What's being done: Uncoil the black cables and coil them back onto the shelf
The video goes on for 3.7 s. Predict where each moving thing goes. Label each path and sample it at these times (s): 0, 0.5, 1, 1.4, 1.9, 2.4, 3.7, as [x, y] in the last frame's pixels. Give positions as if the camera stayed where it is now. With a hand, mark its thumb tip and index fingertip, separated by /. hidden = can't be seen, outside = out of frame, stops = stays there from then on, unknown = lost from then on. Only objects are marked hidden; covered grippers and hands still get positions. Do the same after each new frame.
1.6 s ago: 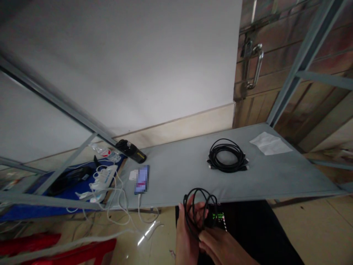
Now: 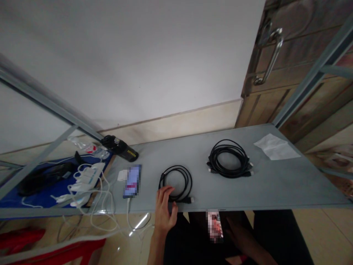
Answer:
black cable: [176, 184] [168, 174] [167, 177] stops
black cable: [229, 158] [229, 158] [229, 158] [229, 158] [230, 153] [270, 159] [232, 207]
left hand: [176, 202]/[175, 190] [178, 184]/[177, 180] [194, 226]/[191, 222] [185, 234]/[184, 229] [194, 239]/[196, 237] [203, 234]/[205, 225] [165, 230]/[175, 217]
right hand: [229, 231]/[223, 218] [231, 239]/[225, 231] [240, 200]/[234, 190] [225, 175]/[223, 168] [234, 159]/[231, 160] [324, 173]/[304, 170] [317, 232]/[295, 219]

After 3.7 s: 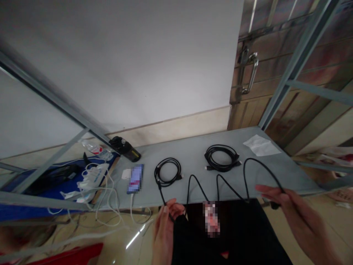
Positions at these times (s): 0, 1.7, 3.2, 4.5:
black cable: [221, 188] [166, 170] [176, 160] [176, 160]
black cable: [222, 157] [222, 157] [224, 149] [197, 198]
left hand: [167, 207]/[175, 201] [164, 175]/[153, 174] [184, 172]/[179, 163] [208, 202]/[210, 197]
right hand: [279, 198]/[267, 193] [237, 200]/[234, 198] [224, 163]/[225, 162] [214, 215]/[204, 197]

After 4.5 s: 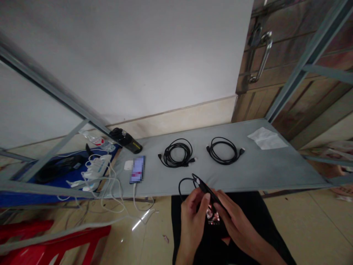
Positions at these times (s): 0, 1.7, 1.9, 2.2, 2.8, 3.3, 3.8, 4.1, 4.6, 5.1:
black cable: [197, 191] [217, 179] [219, 181] [207, 186] [200, 182] [180, 151] [180, 154] [179, 154] stops
left hand: [209, 195]/[211, 190] [140, 196]/[145, 189] [158, 195]/[161, 188] [176, 191]/[180, 184] [188, 176]/[192, 172] [171, 151]/[174, 153] [174, 158]/[169, 151] [189, 166]/[186, 158] [186, 163]/[186, 158] [185, 163]/[185, 158]

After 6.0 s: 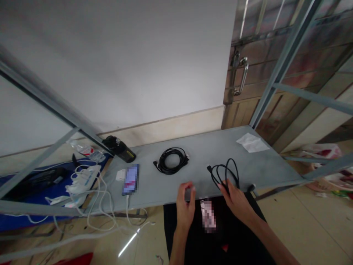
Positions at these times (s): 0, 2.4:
black cable: [226, 177] [223, 183]
left hand: [194, 189]/[193, 183] [156, 195]/[158, 194]

